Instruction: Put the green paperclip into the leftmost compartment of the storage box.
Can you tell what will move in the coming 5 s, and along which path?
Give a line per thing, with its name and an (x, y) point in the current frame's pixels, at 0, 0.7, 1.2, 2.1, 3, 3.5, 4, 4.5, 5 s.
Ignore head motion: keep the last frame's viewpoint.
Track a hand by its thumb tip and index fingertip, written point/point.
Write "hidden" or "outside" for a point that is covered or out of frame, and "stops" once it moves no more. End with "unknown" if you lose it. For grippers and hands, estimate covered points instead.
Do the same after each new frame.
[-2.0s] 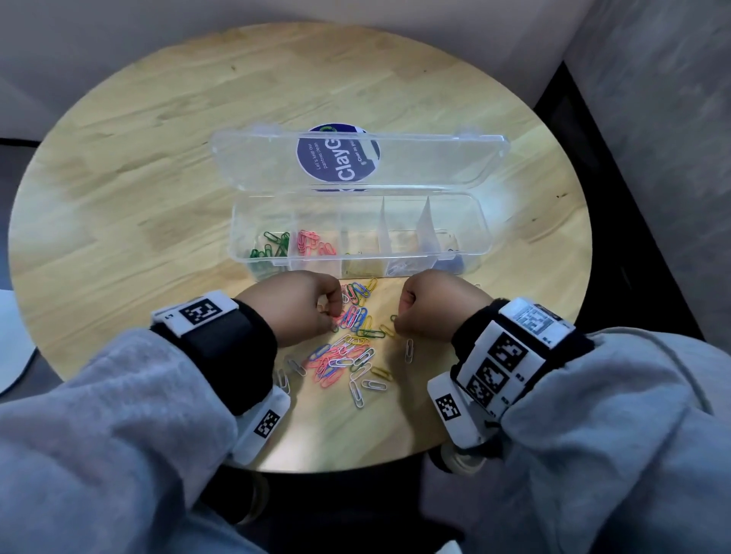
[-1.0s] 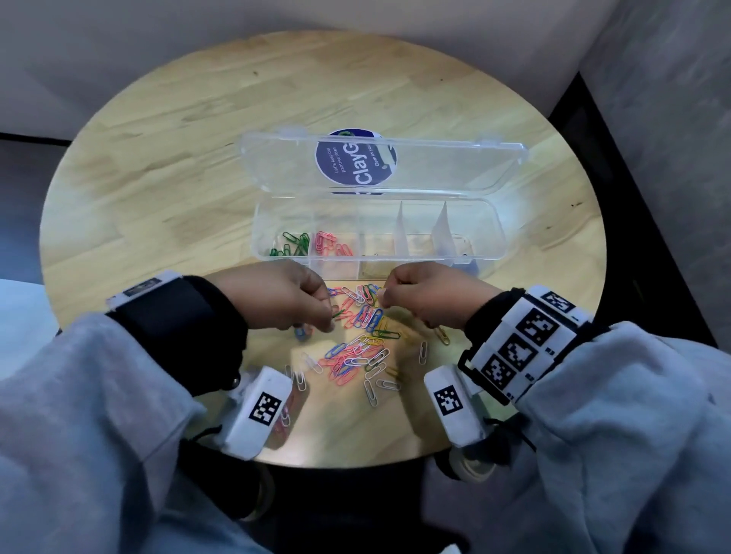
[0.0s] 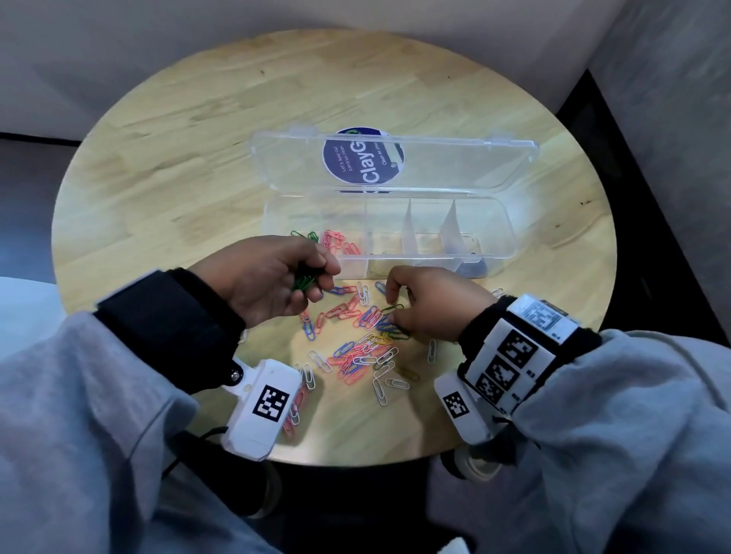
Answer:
bunch of green paperclips: (305, 280) (303, 285) hidden hidden (301, 214) (276, 196) (262, 221) (273, 213) (285, 227)
bunch of green paperclips: hidden hidden (432, 305) hidden hidden (397, 212) (346, 224) (302, 242) (302, 242)
left hand: (318, 263)/(334, 269) (333, 267)/(346, 279) (387, 347)/(391, 340) (374, 355)/(367, 350) (321, 206)/(360, 192) (270, 161)/(301, 156) (248, 150)/(285, 191) (253, 135)/(292, 177) (328, 183)/(336, 201)
right hand: (387, 316)/(389, 302) (408, 319)/(409, 316) (431, 315)/(426, 321) (398, 346)/(398, 335) (400, 303)/(398, 287) (390, 187)/(386, 191) (348, 217)/(322, 207) (345, 200)/(312, 196) (423, 253)/(408, 262)

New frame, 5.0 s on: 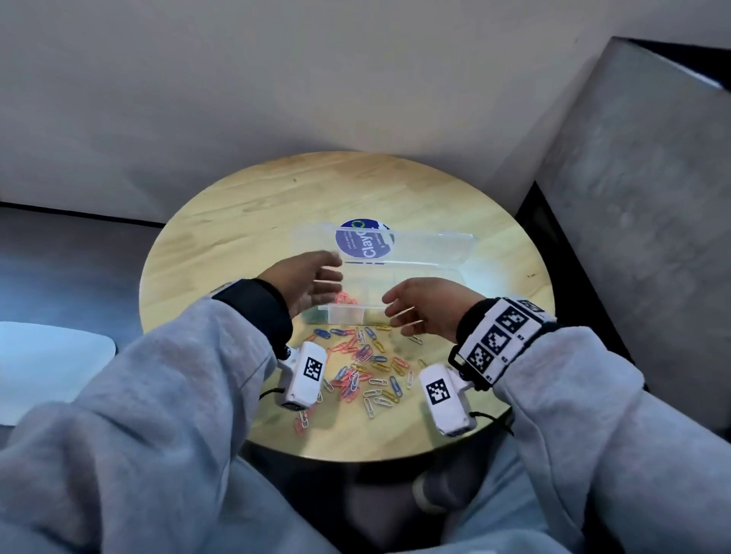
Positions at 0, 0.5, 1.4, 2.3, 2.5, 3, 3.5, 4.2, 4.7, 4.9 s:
bunch of blue paperclips: hidden hidden hidden hidden hidden hidden hidden (273, 328) (283, 331) (288, 332)
left hand: (339, 256)/(344, 267) (348, 366)/(347, 359) (379, 339)/(374, 334) (307, 322)/(319, 318) (313, 330)/(326, 320) (315, 338)/(318, 337) (318, 347)/(312, 350) (292, 305)/(295, 313) (302, 341)/(303, 341) (306, 347)/(305, 346)
right hand: (399, 301)/(388, 305) (411, 358)/(417, 353) (411, 358)/(414, 361) (389, 335)/(392, 339) (382, 339)/(371, 323) (372, 350)/(374, 347) (380, 343)/(380, 343) (355, 345)/(338, 327) (356, 351)/(355, 350) (362, 358)/(361, 359)

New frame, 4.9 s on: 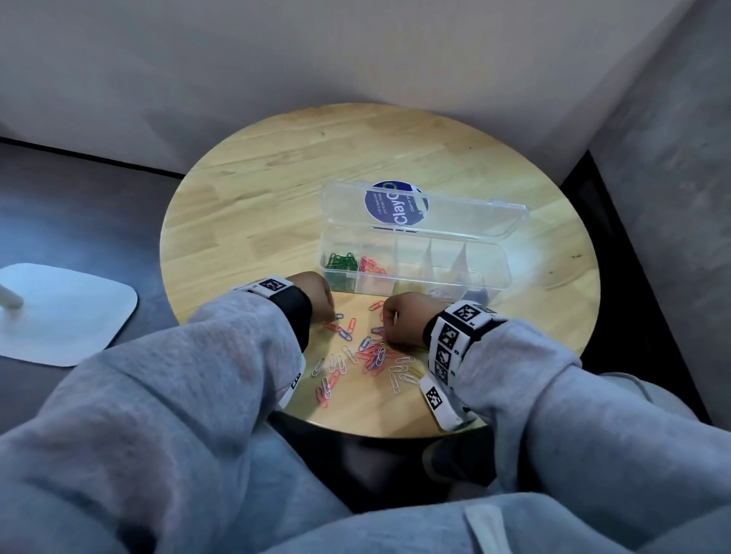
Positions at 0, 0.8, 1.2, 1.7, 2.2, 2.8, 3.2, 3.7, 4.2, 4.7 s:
bunch of blue paperclips: (314, 299) (332, 304) (335, 299) hidden hidden (352, 300) (358, 297) hidden hidden hidden
left hand: (331, 315)/(329, 314) (344, 306)/(338, 296) (339, 294)/(352, 296) (342, 330)/(351, 328) (338, 338)/(339, 335) (369, 295)/(378, 288) (360, 289)/(374, 293) (369, 302)/(374, 303) (365, 330)/(372, 336) (360, 331)/(351, 334)
right hand: (389, 332)/(388, 332) (392, 338)/(398, 340) (426, 323)/(427, 319) (421, 345)/(417, 353) (419, 371)/(442, 367) (430, 361)/(430, 363) (430, 327)/(424, 326) (413, 351)/(403, 345) (414, 350)/(419, 351) (426, 338)/(415, 338)

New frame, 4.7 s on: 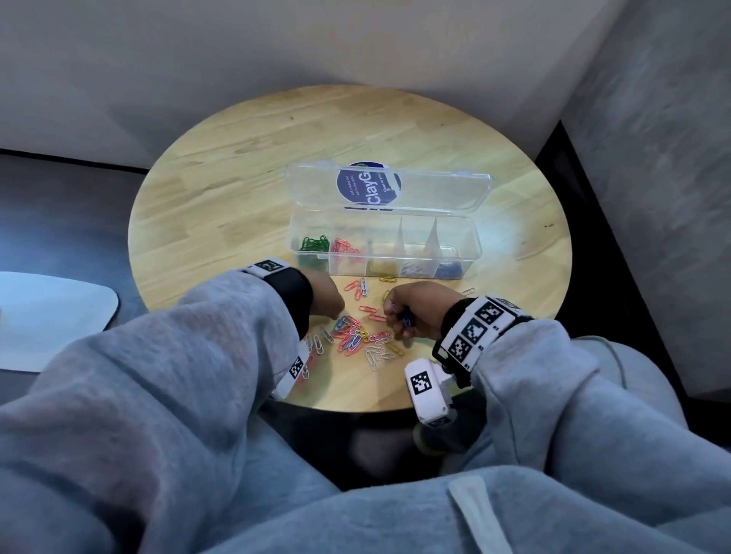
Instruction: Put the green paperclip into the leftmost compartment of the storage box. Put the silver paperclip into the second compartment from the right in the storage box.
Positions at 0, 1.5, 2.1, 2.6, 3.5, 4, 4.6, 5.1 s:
bunch of blue paperclips: hidden (341, 288) (315, 287) (344, 274) (397, 252) (447, 226) (447, 233) (421, 226)
bunch of blue paperclips: (405, 319) hidden (408, 308) (442, 292) (483, 247) (479, 242) (450, 252) (450, 252)
blue paperclip: hidden hidden hidden hidden hidden (476, 259) (445, 278) (421, 293)
left hand: (334, 310)/(327, 315) (331, 296)/(331, 291) (327, 278)/(333, 285) (344, 287)/(346, 280) (398, 244)/(401, 253) (451, 222)/(455, 226) (448, 224)/(470, 217) (417, 223)/(440, 213)
right hand: (400, 313)/(388, 313) (373, 322)/(373, 319) (401, 300)/(392, 295) (421, 274)/(424, 281) (474, 218)/(473, 224) (484, 228)/(485, 220) (479, 224)/(480, 217) (446, 283)/(431, 279)

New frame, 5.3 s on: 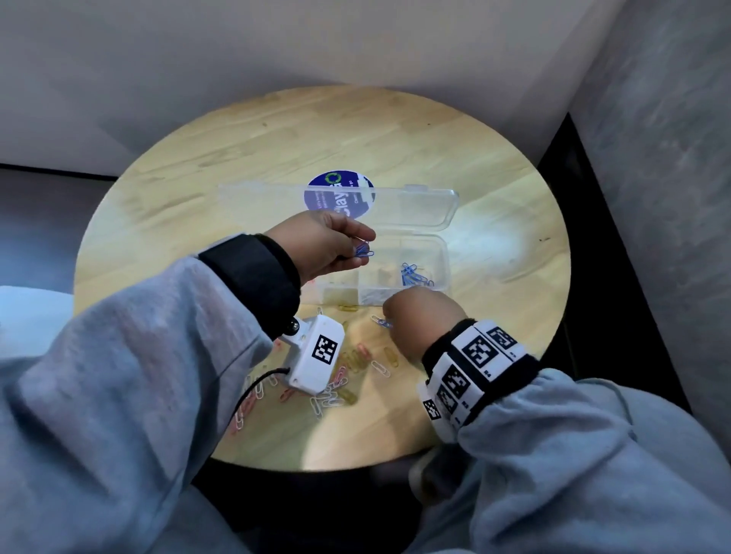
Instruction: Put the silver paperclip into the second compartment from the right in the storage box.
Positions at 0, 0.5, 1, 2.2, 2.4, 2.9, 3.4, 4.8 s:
bunch of blue paperclips: (362, 250) (378, 264) (412, 268) (416, 277) stops
blue paperclip: (383, 323) (405, 298) (431, 270) hidden hidden hidden hidden hidden
bunch of silver paperclips: hidden hidden hidden hidden hidden (409, 359) hidden (364, 351)
left hand: (351, 251)/(373, 239) (366, 263)/(389, 252) (425, 237)/(430, 242) (366, 329)/(385, 328) (365, 329)/(378, 331) (357, 343)/(360, 345) (285, 307)/(303, 298) (298, 367)/(299, 373)
right hand: (399, 314)/(390, 315) (397, 341)/(406, 341) (445, 257)/(438, 255) (446, 325)/(429, 320) (444, 338)/(435, 339) (414, 358)/(405, 367) (379, 366)/(387, 359) (372, 357)/(359, 354)

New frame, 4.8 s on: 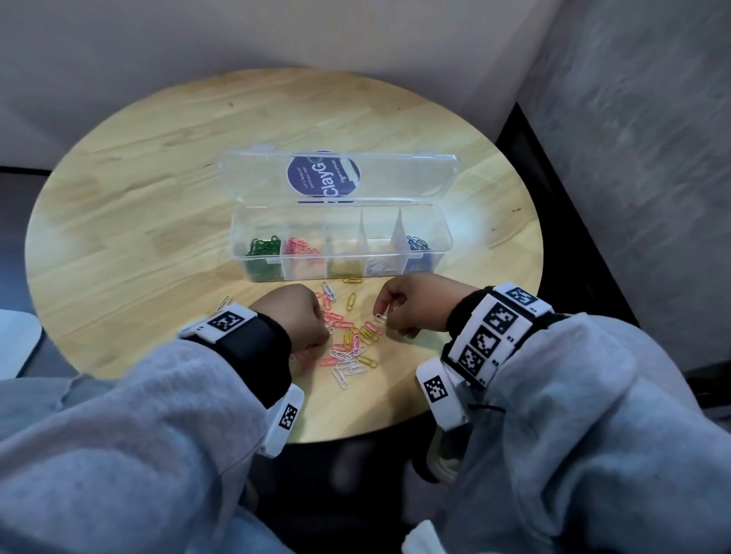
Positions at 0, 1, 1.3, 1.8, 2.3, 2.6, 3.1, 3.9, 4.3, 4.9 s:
bunch of silver paperclips: hidden (283, 303) (276, 314) (292, 305) hidden hidden hidden hidden hidden (220, 285)
bunch of silver paperclips: (383, 316) hidden hidden hidden (386, 305) (389, 311) (386, 328) (362, 332) (351, 333) (361, 350)
left hand: (316, 339)/(320, 344) (294, 296)/(292, 294) (289, 304)/(299, 295) (293, 313)/(319, 295) (290, 318)/(284, 325) (266, 352)/(283, 339) (282, 362)/(286, 347) (277, 358)/(279, 350) (272, 349)/(271, 348) (220, 279)/(221, 281)
right hand: (390, 321)/(378, 319) (347, 371)/(338, 351) (350, 353)/(344, 347) (355, 336)/(353, 334) (371, 295)/(377, 298) (366, 304)/(373, 298) (351, 323)/(357, 321) (349, 359)/(345, 353) (363, 335)/(362, 334) (335, 347)/(331, 337)

